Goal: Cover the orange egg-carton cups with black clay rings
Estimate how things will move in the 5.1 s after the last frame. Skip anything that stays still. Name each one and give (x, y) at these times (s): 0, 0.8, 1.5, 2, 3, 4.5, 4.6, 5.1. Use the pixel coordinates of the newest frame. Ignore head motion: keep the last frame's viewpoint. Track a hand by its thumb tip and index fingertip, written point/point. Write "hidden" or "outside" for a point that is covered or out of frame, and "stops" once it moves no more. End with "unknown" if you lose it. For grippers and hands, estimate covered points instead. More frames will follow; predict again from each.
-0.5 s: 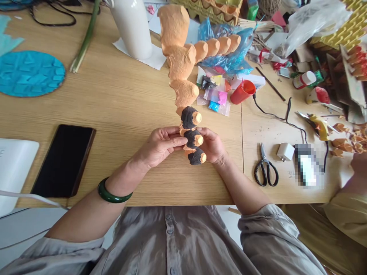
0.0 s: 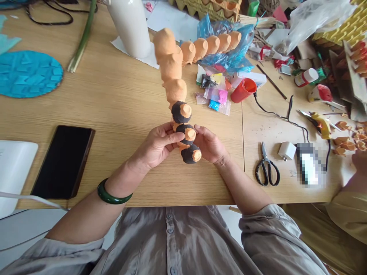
orange egg-carton strip with black rings: (179, 102) (187, 98) (190, 101) (192, 94) (182, 105) (191, 102) (190, 101) (177, 110)
left hand: (186, 132)/(185, 129) (185, 131)/(178, 114) (187, 143)/(182, 114) (188, 134)/(188, 121) (188, 132)/(186, 128) (189, 133)/(189, 133) (189, 133)/(187, 133) (188, 134)/(188, 129)
right hand: (190, 123)/(187, 133) (196, 128)/(194, 133) (188, 132)/(189, 138) (192, 129)/(188, 134) (186, 131)/(187, 142) (196, 124)/(189, 130) (197, 123)/(192, 131) (188, 130)/(192, 140)

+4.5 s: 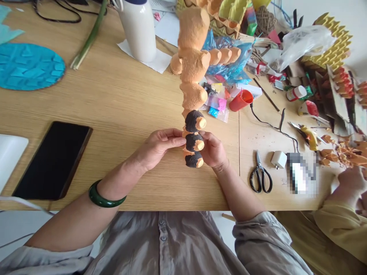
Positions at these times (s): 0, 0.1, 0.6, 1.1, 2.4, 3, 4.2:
orange egg-carton strip with black rings: (193, 108) (192, 108) (179, 115) (176, 114) (178, 113) (182, 113) (188, 108)
left hand: (190, 138)/(189, 138) (189, 138)/(188, 138) (189, 138)/(188, 134) (185, 137)/(186, 132) (190, 143)/(188, 131) (191, 143)/(188, 126) (188, 146)/(177, 108)
right hand: (197, 130)/(189, 135) (198, 129)/(192, 136) (188, 135)/(191, 145) (187, 133)/(188, 141) (188, 128)/(187, 135) (192, 123)/(191, 133) (195, 126)/(191, 140)

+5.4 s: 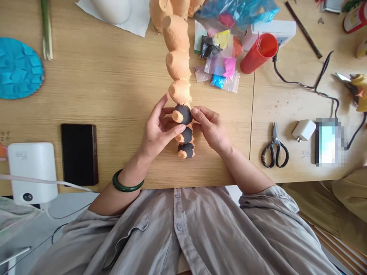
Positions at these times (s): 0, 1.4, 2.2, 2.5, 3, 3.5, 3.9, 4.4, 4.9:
orange egg-carton strip with black rings: (181, 102) (167, 90) (168, 95) (167, 97) (165, 97) (167, 105) (168, 101) stops
small clear bag of black clay: (209, 47) (209, 47) (209, 47) (209, 47) (209, 47) (214, 49) (187, 95) (200, 93) (189, 97)
left hand: (188, 126)/(171, 94) (178, 120)/(157, 88) (178, 118)/(156, 94) (178, 120)/(161, 98) (182, 123)/(185, 108) (175, 119)/(180, 106) (198, 119)/(195, 105) (205, 102)/(198, 110) (205, 102)/(200, 108)
right hand: (187, 103)/(187, 115) (181, 119)/(184, 122) (185, 115)/(186, 126) (190, 115)/(189, 123) (228, 59)/(227, 49) (224, 49)/(222, 47) (202, 104)/(196, 101) (202, 108)/(199, 102) (202, 109)/(193, 101)

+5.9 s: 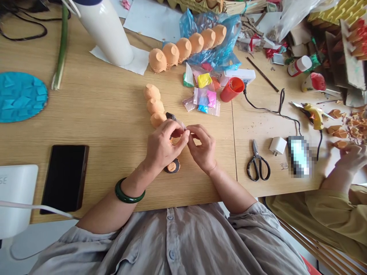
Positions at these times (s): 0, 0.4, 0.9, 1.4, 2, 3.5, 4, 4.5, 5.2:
small clear bag of black clay: (177, 123) (180, 129) (181, 127) (179, 134) (175, 130) (175, 134) (170, 131) (168, 128) (169, 119)
left hand: (186, 130)/(182, 135) (180, 134)/(178, 144) (182, 135)/(179, 147) (174, 119)/(176, 118) (166, 114)/(170, 116) (167, 120)/(172, 115) (161, 114)/(166, 111) (157, 112)/(163, 110) (162, 112)/(159, 105)
right hand: (186, 132)/(182, 133) (193, 130)/(192, 135) (192, 130)/(182, 123) (183, 131)/(176, 131) (182, 135)/(172, 126) (175, 143)/(175, 142) (188, 127)/(185, 132) (192, 122)/(190, 128) (191, 124)/(190, 122)

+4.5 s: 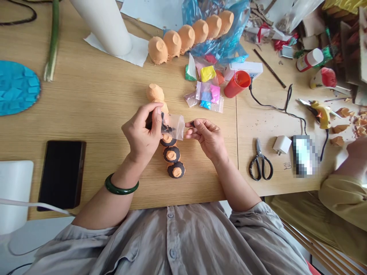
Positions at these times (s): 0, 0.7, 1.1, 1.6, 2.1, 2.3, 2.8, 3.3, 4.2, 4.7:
small clear bag of black clay: (169, 125) (170, 115) (170, 114) (173, 117) (184, 122) (185, 125) (178, 131) (176, 134) (206, 79) (193, 81)
small piece of black clay: (192, 125) (192, 123) (200, 125) hidden hidden hidden hidden hidden hidden hidden
left hand: (157, 108)/(164, 105) (162, 108)/(160, 100) (163, 108)/(160, 100) (166, 113)/(164, 102) (177, 120)/(179, 109) (179, 121)/(177, 105) (183, 125)/(180, 135) (178, 121)/(177, 132) (150, 110)/(150, 100) (164, 118)/(168, 115)
right hand: (195, 119)/(192, 125) (193, 121)/(192, 119) (197, 112)/(200, 127) (196, 117)/(194, 120) (193, 118)/(193, 132) (192, 122)/(196, 135) (183, 133)/(190, 142) (181, 132)/(188, 143) (214, 80)/(218, 82) (183, 115)/(181, 119)

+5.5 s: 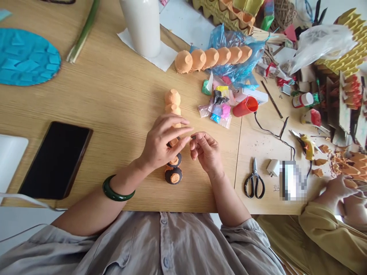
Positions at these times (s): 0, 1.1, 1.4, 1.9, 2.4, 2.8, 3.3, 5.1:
orange egg-carton strip with black rings: (173, 134) (173, 134) (173, 134) (173, 134) (173, 134) (173, 134) (173, 134) (183, 132)
small piece of black clay: (193, 138) (193, 140) (189, 140) hidden hidden hidden (194, 122) (186, 130)
left hand: (188, 135)/(194, 131) (190, 139)/(196, 136) (193, 140)/(194, 139) (213, 169)/(227, 136) (191, 124)/(216, 105) (171, 107)/(204, 96) (187, 118)/(209, 110) (186, 129)/(181, 131)
right hand: (197, 133)/(193, 138) (195, 132)/(191, 148) (206, 128)/(193, 133) (232, 117)/(205, 104) (204, 104)/(199, 77) (176, 119)/(170, 95) unknown

